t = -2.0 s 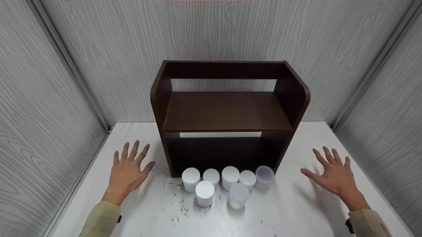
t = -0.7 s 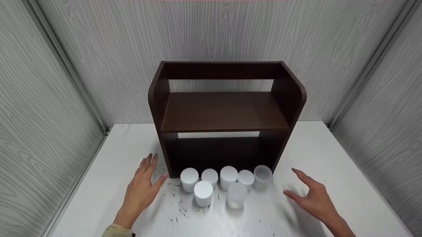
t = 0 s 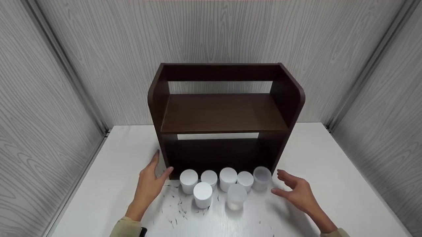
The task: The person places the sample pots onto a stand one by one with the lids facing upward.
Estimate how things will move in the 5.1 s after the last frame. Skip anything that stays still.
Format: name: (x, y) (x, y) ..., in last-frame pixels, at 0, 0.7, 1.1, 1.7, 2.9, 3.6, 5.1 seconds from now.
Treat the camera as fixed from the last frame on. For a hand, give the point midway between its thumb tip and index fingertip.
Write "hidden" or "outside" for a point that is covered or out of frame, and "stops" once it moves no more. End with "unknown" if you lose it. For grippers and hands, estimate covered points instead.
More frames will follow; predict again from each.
translucent plastic sample pot: (262, 178) (262, 178) (262, 178) (262, 179) (263, 180) (264, 181) (258, 168)
left hand: (162, 156) (167, 150) (166, 149) (167, 149) (169, 150) (168, 150) (167, 147)
right hand: (272, 176) (265, 173) (262, 172) (262, 172) (262, 173) (264, 174) (258, 160)

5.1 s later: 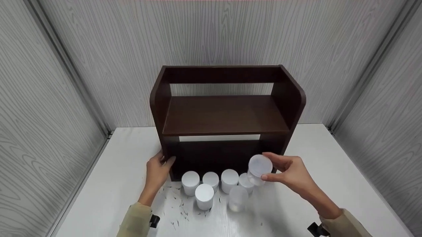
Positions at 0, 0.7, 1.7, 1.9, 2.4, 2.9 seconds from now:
translucent plastic sample pot: (259, 169) (239, 152) (211, 117) (206, 113) (199, 103) (193, 99)
right hand: (259, 162) (239, 144) (210, 106) (205, 102) (198, 91) (191, 88)

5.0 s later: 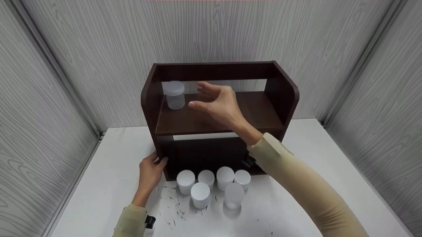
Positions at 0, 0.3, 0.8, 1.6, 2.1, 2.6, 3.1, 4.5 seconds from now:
right hand: (192, 90) (213, 115) (245, 161) (253, 177) (251, 178) (249, 177) (245, 175) (244, 176)

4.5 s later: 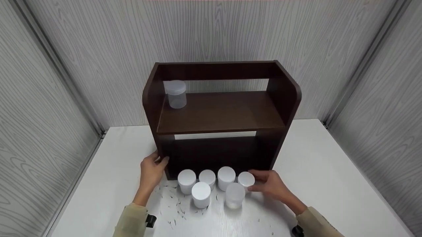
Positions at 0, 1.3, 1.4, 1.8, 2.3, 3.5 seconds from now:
small white sample pot: (246, 182) (252, 183) (252, 183) (253, 183) stops
right hand: (245, 176) (250, 177) (250, 177) (251, 177) (251, 177) (254, 174)

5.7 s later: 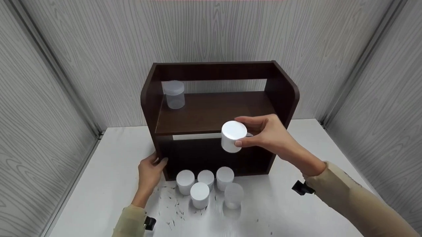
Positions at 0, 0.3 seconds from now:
small white sample pot: (233, 136) (224, 126)
right hand: (232, 129) (223, 119)

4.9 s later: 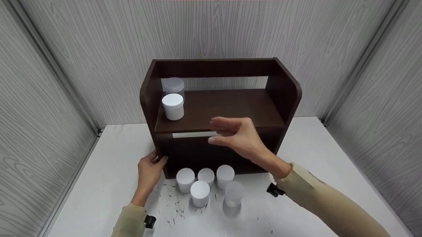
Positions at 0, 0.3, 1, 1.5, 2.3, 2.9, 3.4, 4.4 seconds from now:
right hand: (208, 127) (226, 142) (254, 173) (249, 183) (241, 183) (237, 184) stops

